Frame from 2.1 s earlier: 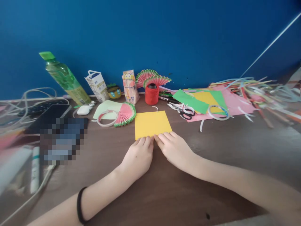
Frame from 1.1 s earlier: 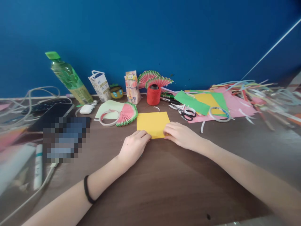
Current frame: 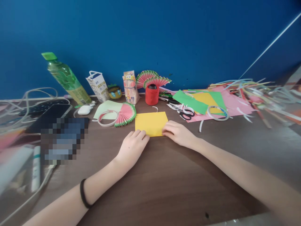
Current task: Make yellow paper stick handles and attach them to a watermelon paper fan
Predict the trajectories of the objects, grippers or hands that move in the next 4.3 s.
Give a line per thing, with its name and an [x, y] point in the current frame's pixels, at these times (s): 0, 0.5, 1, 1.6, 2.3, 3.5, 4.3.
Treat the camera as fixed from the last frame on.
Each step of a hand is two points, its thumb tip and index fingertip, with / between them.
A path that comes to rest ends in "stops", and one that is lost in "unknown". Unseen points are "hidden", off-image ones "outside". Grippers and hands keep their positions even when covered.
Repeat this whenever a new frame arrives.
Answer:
left hand: [141, 139]/[144, 143] [146, 147]/[150, 137] [148, 148]/[152, 135] [143, 146]/[150, 136] [142, 140]/[145, 139] [137, 136]/[140, 139] [139, 135]/[140, 139]
right hand: [163, 132]/[163, 135] [165, 134]/[155, 136] [164, 138]/[155, 137] [173, 128]/[169, 135] [177, 124]/[176, 129] [165, 131]/[166, 132] [164, 132]/[165, 135]

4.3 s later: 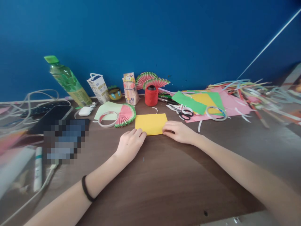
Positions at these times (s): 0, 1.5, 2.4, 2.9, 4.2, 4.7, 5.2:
left hand: [139, 135]/[140, 139] [147, 142]/[149, 133] [140, 133]/[140, 136] [137, 133]/[140, 135] [138, 132]/[141, 133] [136, 132]/[139, 135] [138, 130]/[139, 132]
right hand: [163, 133]/[164, 135] [160, 138]/[159, 137] [165, 132]/[164, 134] [166, 129]/[163, 132] [165, 126]/[163, 129] [165, 127]/[166, 130] [165, 129]/[166, 132]

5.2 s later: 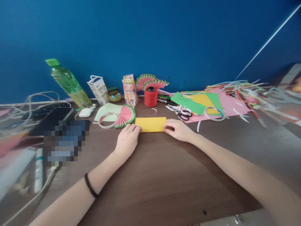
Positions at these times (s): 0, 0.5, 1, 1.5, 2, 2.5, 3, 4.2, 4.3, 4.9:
left hand: [138, 131]/[139, 133] [143, 137]/[144, 133] [145, 141]/[144, 135] [148, 141]/[149, 135] [152, 145]/[150, 134] [149, 145]/[148, 134] [147, 145]/[147, 135] [134, 134]/[137, 136] [133, 135]/[138, 137] [134, 133]/[137, 136]
right hand: [164, 130]/[165, 132] [164, 133]/[158, 132] [161, 137]/[153, 136] [159, 139]/[152, 136] [157, 143]/[151, 134] [163, 139]/[156, 137] [173, 135]/[165, 137] [161, 131]/[164, 133] stops

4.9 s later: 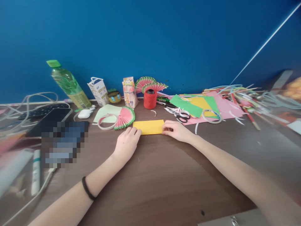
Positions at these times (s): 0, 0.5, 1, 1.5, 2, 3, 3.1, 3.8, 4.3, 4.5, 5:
left hand: [133, 134]/[136, 138] [137, 132]/[136, 135] [136, 132]/[136, 135] [137, 134]/[136, 139] [148, 143]/[146, 132] [139, 134]/[141, 136] [138, 134]/[141, 136] [136, 135]/[139, 137] [137, 133]/[139, 135] stops
right hand: [162, 133]/[165, 134] [162, 130]/[164, 131] [161, 132]/[165, 133] [160, 130]/[163, 129] [159, 135]/[150, 133] [160, 131]/[161, 133] stops

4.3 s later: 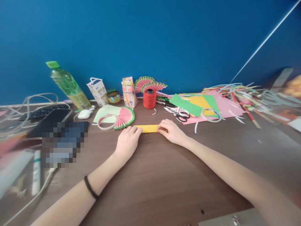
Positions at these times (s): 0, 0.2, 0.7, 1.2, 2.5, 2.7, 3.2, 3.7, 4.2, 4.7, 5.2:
left hand: [137, 133]/[138, 135] [137, 133]/[138, 134] [136, 132]/[138, 134] [136, 131]/[138, 133] [138, 131]/[138, 134] [138, 130]/[137, 132] [136, 130]/[137, 133] [135, 131]/[136, 135] [144, 140]/[147, 131] [148, 142]/[148, 131] [142, 138]/[141, 131]
right hand: [158, 130]/[159, 133] [159, 130]/[159, 131] [158, 131]/[161, 131] [158, 130]/[161, 130] [159, 130]/[164, 133] [159, 129]/[163, 131] [160, 128]/[163, 128] [161, 128]/[166, 131] [159, 135]/[153, 128] [155, 137]/[150, 132] [163, 132]/[162, 134]

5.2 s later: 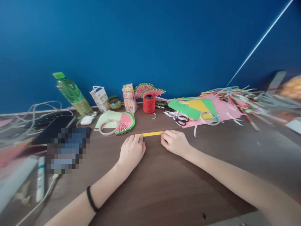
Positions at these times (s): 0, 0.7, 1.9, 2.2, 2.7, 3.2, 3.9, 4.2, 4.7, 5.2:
white tape roll with pink core: [109, 127] [108, 126] [148, 133] [145, 133] [142, 132] [140, 133] [143, 134] [144, 136] [144, 138] [146, 140]
left hand: [143, 142]/[141, 136] [111, 127]/[111, 124] [148, 144]/[151, 142] [147, 144]/[150, 140] [146, 142]/[149, 138] [145, 142]/[148, 136] [147, 144]/[150, 140] [148, 145]/[151, 142] [147, 145]/[149, 147] [148, 147]/[149, 150]
right hand: [163, 136]/[162, 138] [158, 137]/[154, 134] [158, 141]/[153, 126] [158, 143]/[152, 128] [158, 145]/[151, 130] [159, 144]/[149, 133] [157, 141]/[155, 136] [155, 143]/[155, 141] [153, 145]/[156, 148] [154, 150]/[157, 153]

